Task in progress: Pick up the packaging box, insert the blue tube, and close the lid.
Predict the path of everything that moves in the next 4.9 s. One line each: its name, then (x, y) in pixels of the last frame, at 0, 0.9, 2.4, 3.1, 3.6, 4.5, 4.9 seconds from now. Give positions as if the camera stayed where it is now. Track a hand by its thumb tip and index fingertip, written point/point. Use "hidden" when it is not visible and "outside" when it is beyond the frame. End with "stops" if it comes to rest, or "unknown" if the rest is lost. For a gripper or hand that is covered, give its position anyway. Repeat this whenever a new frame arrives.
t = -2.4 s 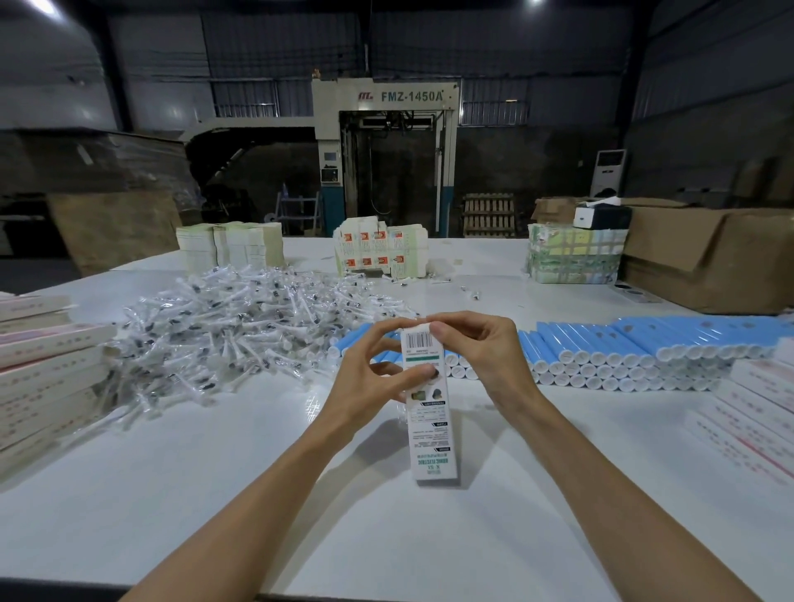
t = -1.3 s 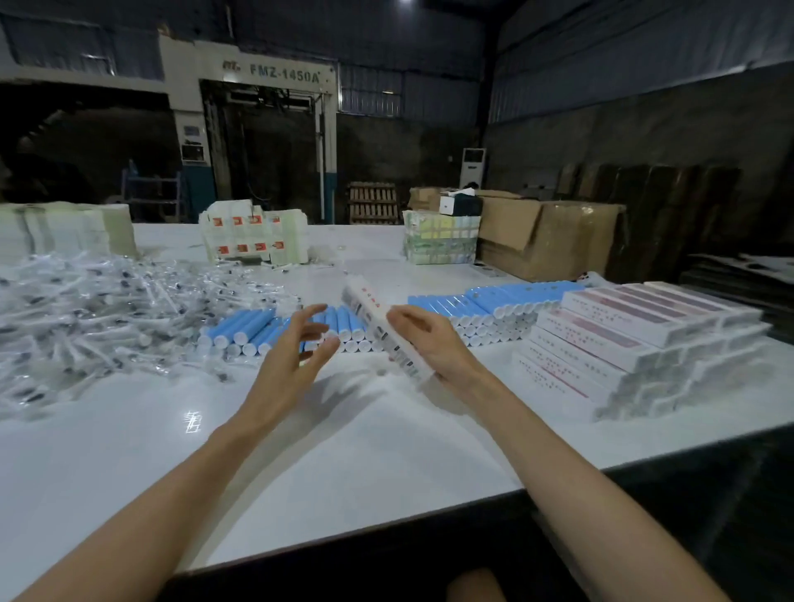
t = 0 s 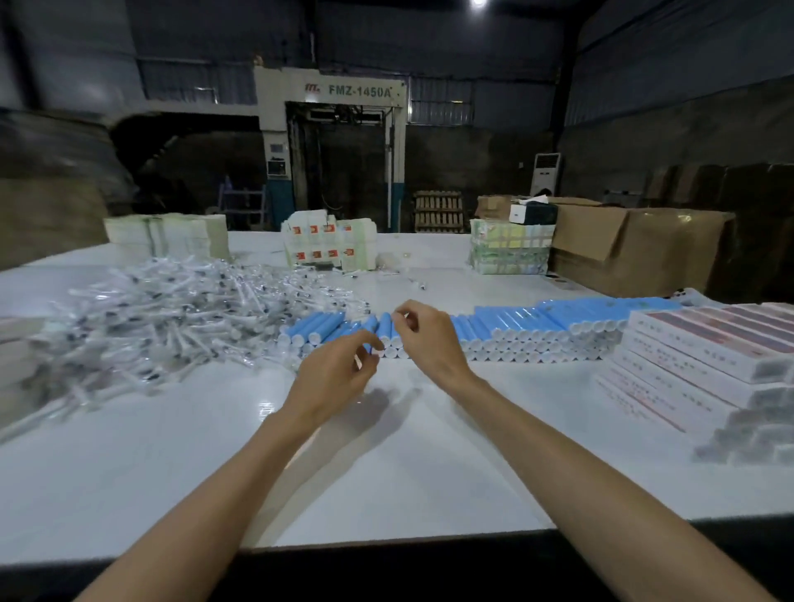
white and pink packaging box: hidden outside (325, 338) (302, 337) (292, 344) (316, 359) (319, 360)
blue tube: hidden hidden hidden hidden (375, 325) (339, 252) (325, 262)
left hand: (374, 356)/(380, 353) (3, 354)/outside (319, 312)/(304, 289) (314, 314)/(311, 305) (309, 300)/(268, 262) (329, 319)/(292, 291) (335, 322)/(300, 285)
right hand: (399, 317)/(396, 327) (298, 370)/(292, 376) (376, 327)/(384, 323) (375, 334)/(373, 321) (379, 320)/(385, 293) (324, 264)/(338, 238) (304, 267)/(317, 282)

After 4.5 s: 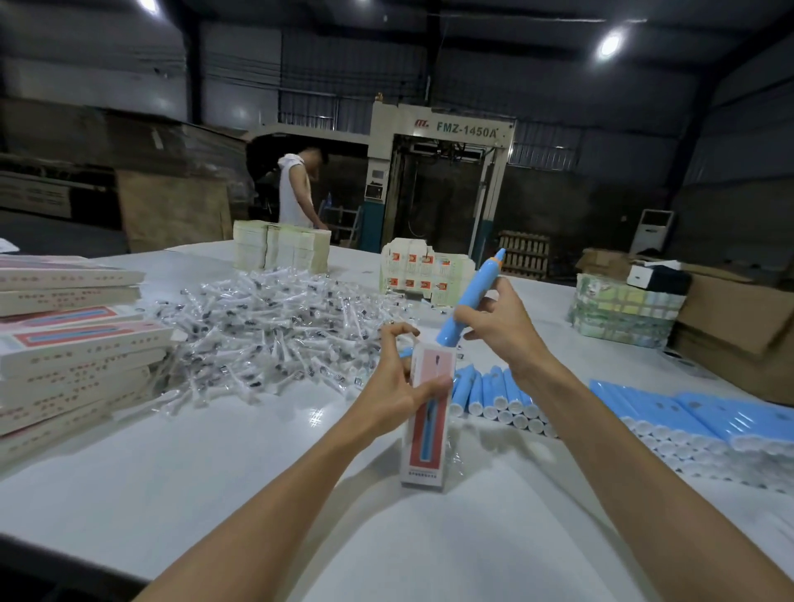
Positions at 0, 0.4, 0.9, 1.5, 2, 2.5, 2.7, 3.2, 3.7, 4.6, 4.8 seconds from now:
white and pink packaging box: (428, 413) (432, 416) (427, 413) (322, 361) (314, 373) (462, 401) (481, 422) (477, 423) (476, 423) (470, 440) (466, 437)
blue tube: (470, 299) (451, 306) (448, 322) hidden hidden hidden hidden hidden hidden hidden hidden
wrapped white brush head: hidden hidden hidden hidden (371, 348) (561, 331) (559, 316) (490, 331) hidden hidden hidden
left hand: (450, 372)/(416, 332) (457, 378)/(426, 328) (448, 373)/(417, 330) (334, 325)/(297, 302) (319, 328)/(292, 315) (473, 354)/(449, 328) (489, 377)/(463, 350) (484, 375)/(459, 347) (482, 374)/(452, 341) (476, 386)/(471, 368) (475, 386)/(470, 369)
right hand: (453, 309)/(471, 284) (430, 308)/(436, 325) (434, 326)/(435, 331) (355, 375)/(355, 372) (369, 377)/(369, 331) (556, 334)/(575, 310) (555, 314)/(580, 290) (496, 323)/(488, 300) (480, 345)/(479, 352) (483, 385)/(476, 378) (488, 373)/(480, 363)

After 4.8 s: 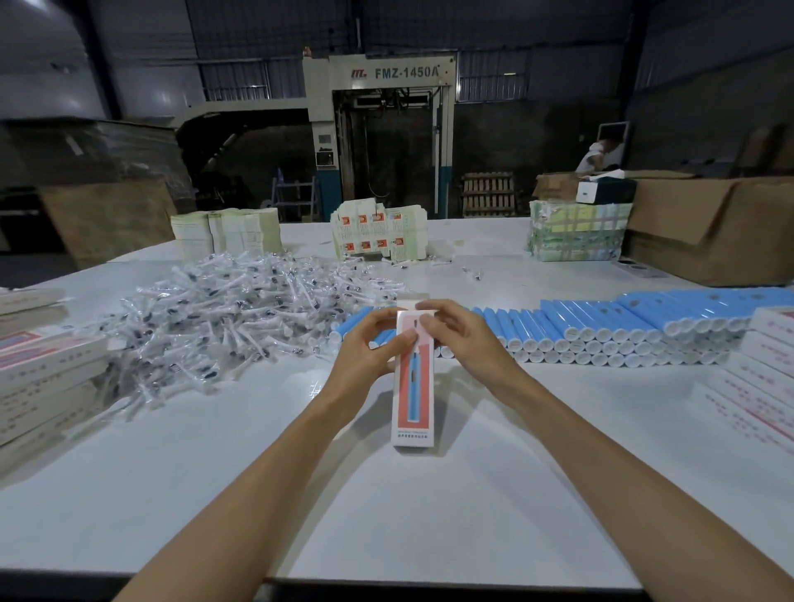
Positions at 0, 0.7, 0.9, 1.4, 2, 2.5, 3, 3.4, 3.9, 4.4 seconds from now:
white and pink packaging box: (413, 379) (418, 389) (419, 390) (419, 390) (413, 383) (438, 343) (776, 238) outside outside outside
left hand: (412, 329)/(407, 314) (427, 332)/(406, 308) (428, 335)/(411, 302) (425, 332)/(417, 304) (411, 327)/(400, 313) (422, 320)/(403, 305) (440, 363)/(451, 353) (437, 371)/(455, 361) (440, 373)/(466, 380) (426, 362)/(439, 362)
right hand: (423, 314)/(417, 306) (436, 315)/(426, 323) (436, 316)/(427, 323) (443, 321)/(431, 326) (430, 322)/(417, 316) (430, 359)/(438, 319) (742, 263)/(742, 233) outside outside (511, 289)/(512, 300)

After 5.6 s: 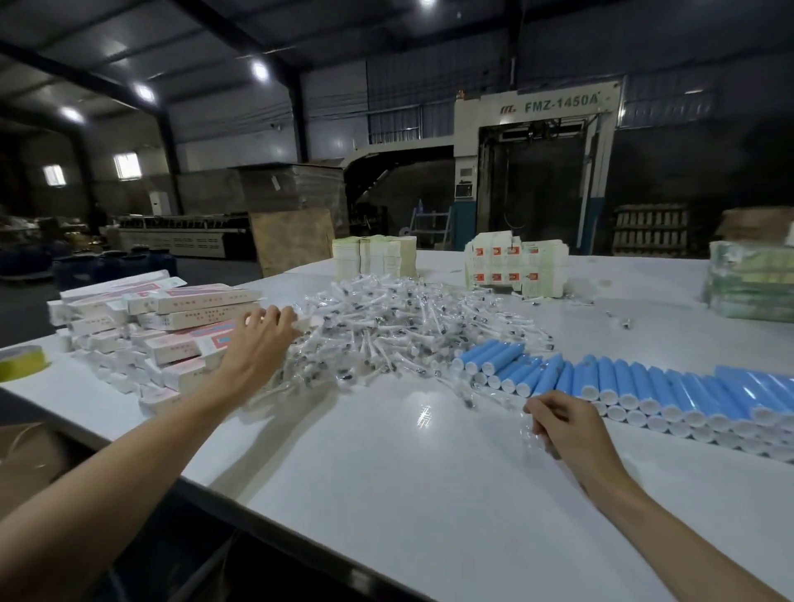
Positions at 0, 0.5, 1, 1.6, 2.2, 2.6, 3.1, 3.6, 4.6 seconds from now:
white and pink packaging box: (230, 340) (480, 383) (476, 390) (447, 378) (453, 378) (466, 386) (482, 398) (490, 405) (366, 351)
blue tube: hidden hidden hidden hidden (554, 382) (559, 325) (520, 285) (520, 293) hidden
left hand: (292, 334)/(281, 322) (476, 336)/(476, 340) (476, 344)/(494, 340) (466, 347)/(466, 349) (479, 349)/(454, 314) (482, 349)/(457, 333) (497, 357)/(473, 330) (507, 362)/(485, 330) (381, 319)/(364, 302)
right hand: (530, 403)/(525, 417) (531, 405)/(527, 417) (537, 402)/(531, 415) (546, 362)/(549, 355) (536, 366)/(547, 366) (558, 307)/(568, 316) (519, 265)/(539, 265) (510, 282)/(511, 268) (416, 364)/(414, 361)

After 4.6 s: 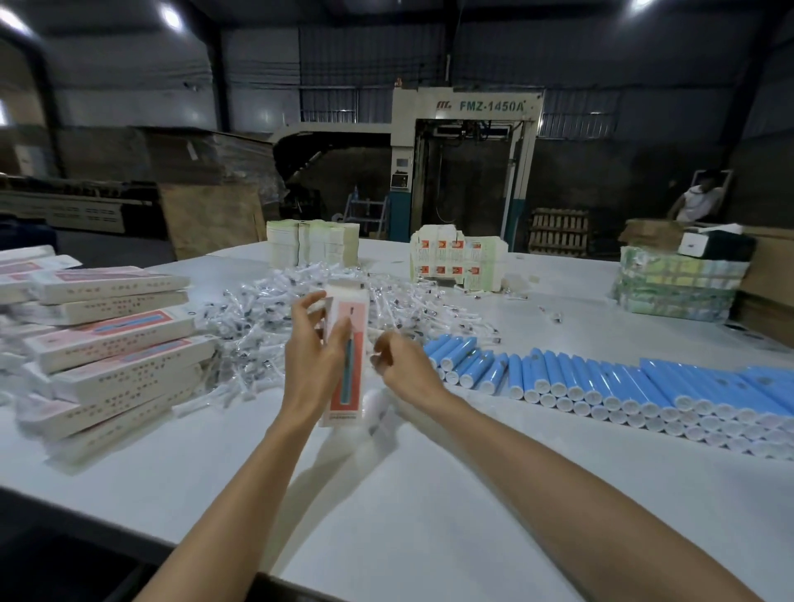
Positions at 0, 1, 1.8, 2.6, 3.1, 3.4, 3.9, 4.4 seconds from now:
white and pink packaging box: (346, 355) (463, 384) (540, 415) (534, 410) (532, 423) (549, 445) (538, 438) (532, 435)
wrapped white brush head: (376, 356) (554, 316) (531, 318) hidden hidden hidden hidden hidden
left hand: (344, 314)/(325, 295) (467, 336)/(442, 312) (538, 362)/(505, 333) (525, 355)/(506, 323) (527, 360)/(517, 336) (552, 377)/(546, 351) (544, 375)/(520, 341) (538, 371)/(527, 337)
right hand: (376, 361)/(375, 358) (557, 314)/(556, 313) (524, 304)/(533, 293) (535, 355)/(538, 336) (541, 356)/(538, 353) (587, 329)/(551, 349) (555, 347)/(540, 361) (555, 352)/(535, 355)

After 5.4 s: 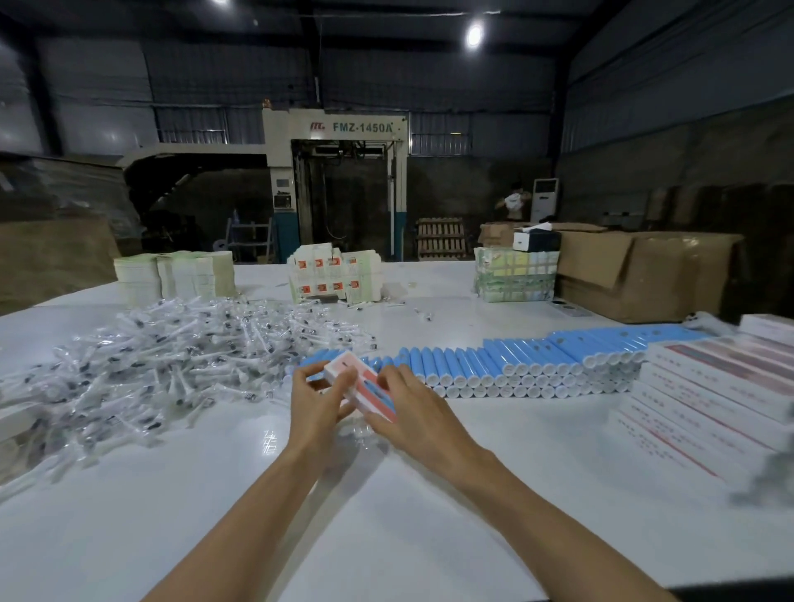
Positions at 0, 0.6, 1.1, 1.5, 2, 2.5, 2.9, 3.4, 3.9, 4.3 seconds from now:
white and pink packaging box: (365, 387) (680, 291) (778, 328) (793, 341) (793, 341) hidden hidden hidden hidden hidden
white and pink packaging box: hidden hidden hidden hidden hidden outside outside outside (224, 332) (313, 363)
left hand: (350, 375)/(327, 366) (390, 402)/(398, 392) (393, 416)/(408, 408) (393, 416)/(412, 410) (347, 404)/(361, 400) (79, 407)/(83, 381) outside outside (225, 338)/(217, 342) (333, 381)/(310, 374)
right hand: (363, 414)/(378, 383) (686, 313)/(699, 288) outside (731, 311)/(737, 312) (371, 353)/(374, 369) (299, 412)/(309, 429) (293, 420)/(298, 434) (290, 419)/(293, 433) (297, 412)/(301, 425) (337, 388)/(333, 401)

